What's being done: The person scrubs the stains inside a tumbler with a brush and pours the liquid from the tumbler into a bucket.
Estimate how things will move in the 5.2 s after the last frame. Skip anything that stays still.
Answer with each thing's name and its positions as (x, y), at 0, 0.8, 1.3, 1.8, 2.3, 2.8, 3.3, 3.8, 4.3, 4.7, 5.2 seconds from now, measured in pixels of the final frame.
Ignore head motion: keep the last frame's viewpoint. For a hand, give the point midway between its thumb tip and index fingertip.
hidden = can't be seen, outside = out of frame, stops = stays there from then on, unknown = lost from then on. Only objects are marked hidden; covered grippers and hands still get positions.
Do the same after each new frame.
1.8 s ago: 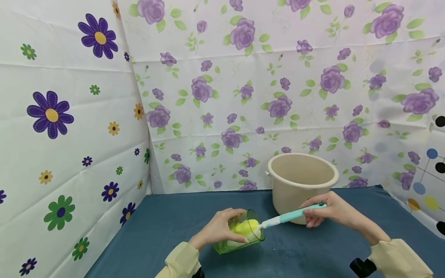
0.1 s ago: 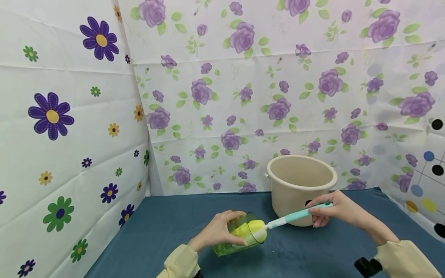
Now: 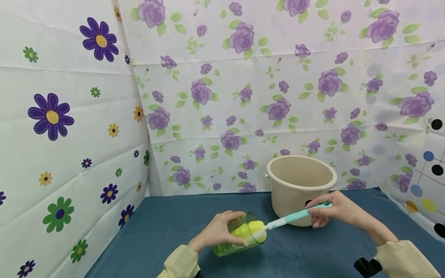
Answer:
yellow sponge brush with teal handle: (281, 222) (279, 218) (278, 218) (281, 217) (282, 216) (285, 214) (287, 218) (284, 212) (286, 218) (283, 219) (282, 216)
right hand: (304, 207) (305, 205) (303, 204) (306, 204) (308, 203) (311, 202) (312, 204) (310, 199) (312, 205) (308, 206) (308, 205)

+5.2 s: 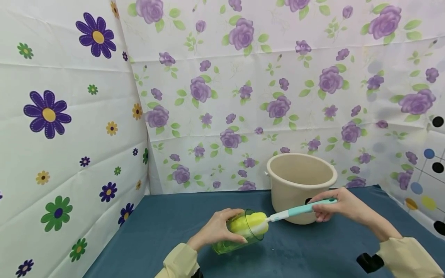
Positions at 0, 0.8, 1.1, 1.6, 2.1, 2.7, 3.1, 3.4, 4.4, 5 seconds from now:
green transparent tumbler: (237, 233) (237, 234) (237, 234) (237, 234) (237, 234) (237, 234) (238, 235) (236, 233) (224, 230) (218, 230)
yellow sponge brush with teal handle: (282, 215) (281, 219) (280, 214) (281, 220) (280, 215) (280, 218) (281, 214) (285, 216) (305, 204) (323, 227)
left hand: (242, 222) (243, 222) (243, 221) (244, 222) (244, 222) (244, 223) (243, 223) (242, 222) (226, 214) (215, 214)
right hand: (308, 203) (306, 205) (305, 202) (306, 206) (305, 202) (306, 204) (308, 201) (310, 203) (334, 197) (349, 216)

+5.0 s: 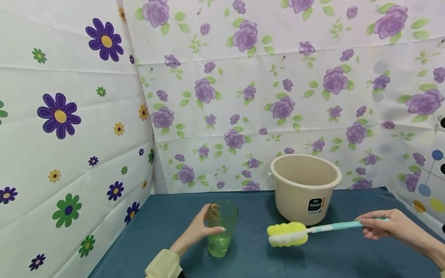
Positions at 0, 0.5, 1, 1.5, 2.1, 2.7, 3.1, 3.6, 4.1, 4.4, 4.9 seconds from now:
yellow sponge brush with teal handle: (327, 228) (327, 238) (329, 245) (330, 249) stops
beige plastic bucket: (305, 189) (305, 189) (305, 189) (305, 189) (305, 189) (305, 189) (305, 189) (304, 189) (298, 190) (292, 190) (277, 191)
left hand: (219, 213) (214, 216) (214, 218) (214, 218) (213, 218) stops
right hand: (353, 218) (353, 228) (357, 242) (355, 248) (352, 241) (342, 173) (331, 164) (328, 167) (319, 169) (311, 170) (296, 171)

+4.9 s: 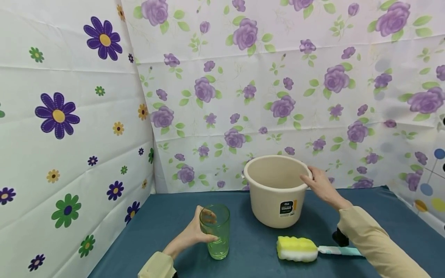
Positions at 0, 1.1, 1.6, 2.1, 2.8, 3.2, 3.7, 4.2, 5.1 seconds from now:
green transparent tumbler: (217, 232) (221, 190) (226, 172) (231, 167) (232, 158) (243, 155) (229, 160) (227, 178) (240, 228)
left hand: (211, 221) (220, 178) (226, 163) (233, 160) (244, 158) (254, 157) (239, 158) (227, 173) (235, 215)

